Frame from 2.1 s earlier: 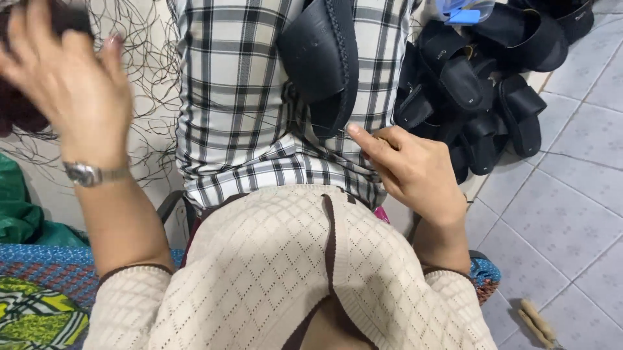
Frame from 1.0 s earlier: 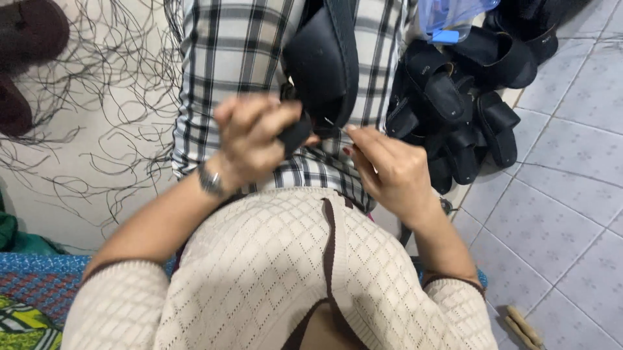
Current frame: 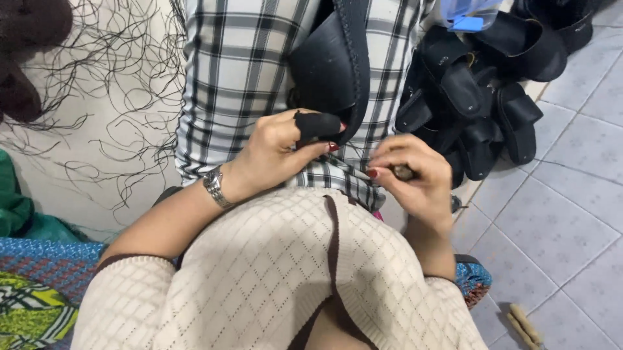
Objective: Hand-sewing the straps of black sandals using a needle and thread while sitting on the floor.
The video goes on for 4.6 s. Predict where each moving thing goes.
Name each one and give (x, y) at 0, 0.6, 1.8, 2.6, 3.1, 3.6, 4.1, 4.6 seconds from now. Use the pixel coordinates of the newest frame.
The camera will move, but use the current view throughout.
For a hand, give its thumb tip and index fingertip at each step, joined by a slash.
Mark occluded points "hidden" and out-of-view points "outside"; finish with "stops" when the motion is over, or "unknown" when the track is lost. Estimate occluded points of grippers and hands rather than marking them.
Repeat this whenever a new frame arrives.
wooden-handled sewing awl: (397, 171) (394, 152) (369, 156) (387, 148) (386, 149) (365, 133) (364, 145) (415, 181)
black sewing thread: (354, 160) (347, 146) (333, 146) (260, 114) (324, 139) (328, 126) (334, 143) (359, 156)
left hand: (328, 146)/(335, 129) (321, 136)/(319, 129) (328, 130)/(296, 138) (133, 31)/(118, 35) (331, 135)/(339, 84) (350, 128)/(337, 79) (314, 154)/(323, 145) (320, 146)/(327, 129)
right hand: (372, 172)/(373, 162) (369, 159)/(366, 158) (343, 145)/(342, 151) (380, 159)/(362, 132) (384, 157)/(356, 126) (368, 144)/(350, 118) (363, 144)/(352, 133) (407, 184)/(391, 164)

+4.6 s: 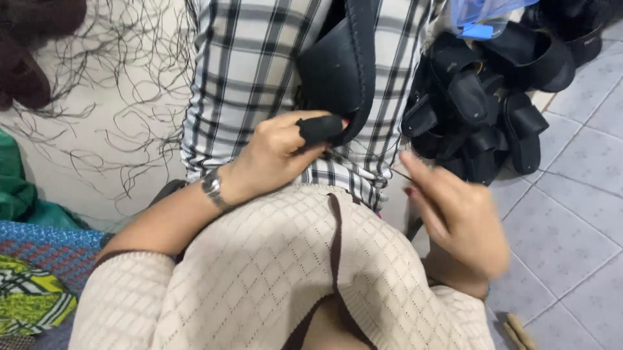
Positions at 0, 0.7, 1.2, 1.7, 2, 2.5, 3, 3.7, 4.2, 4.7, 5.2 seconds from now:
black slide sandal: (338, 70) (345, 70) (344, 68) (350, 75) (350, 75) (350, 75) (342, 77) (341, 74) (341, 74) (339, 73) (335, 66)
wooden-handled sewing awl: (421, 187) (400, 169) (413, 155) (415, 152) (368, 174) (501, 155) (389, 157) (360, 222) (390, 158) (376, 150) (376, 152)
black sewing thread: (366, 158) (360, 157) (359, 143) (361, 141) (331, 152) (384, 141) (346, 146) (327, 191) (322, 133) (334, 140) (336, 138)
left hand: (326, 146)/(335, 129) (340, 140)/(340, 123) (324, 133)/(322, 129) (325, 127)/(316, 130) (322, 139)/(320, 147) (277, 116)/(249, 93) (328, 132)/(307, 141) (332, 148)/(306, 147) (319, 142)/(297, 73) (351, 133)/(324, 103) (332, 138)/(325, 104)
right hand: (412, 190)/(397, 168) (366, 172)/(371, 171) (384, 157)/(386, 160) (386, 150)/(387, 146) (346, 165)/(335, 152) (481, 132)/(502, 121) (355, 143)/(357, 149) (348, 230)/(326, 222) (381, 162)/(359, 137) (374, 162)/(353, 129) (360, 153)/(356, 132)

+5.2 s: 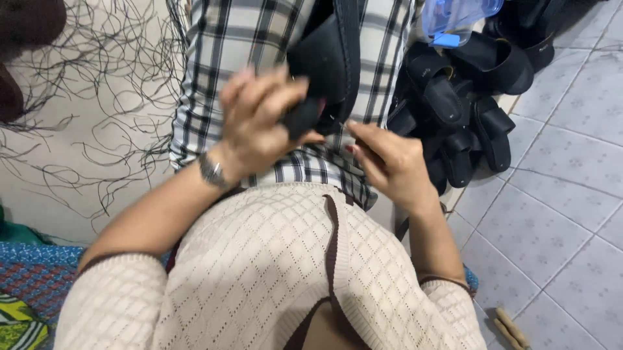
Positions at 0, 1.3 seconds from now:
left hand: (325, 132)/(318, 99) (316, 146)/(303, 140)
right hand: (352, 146)/(348, 125) (366, 138)/(363, 125)

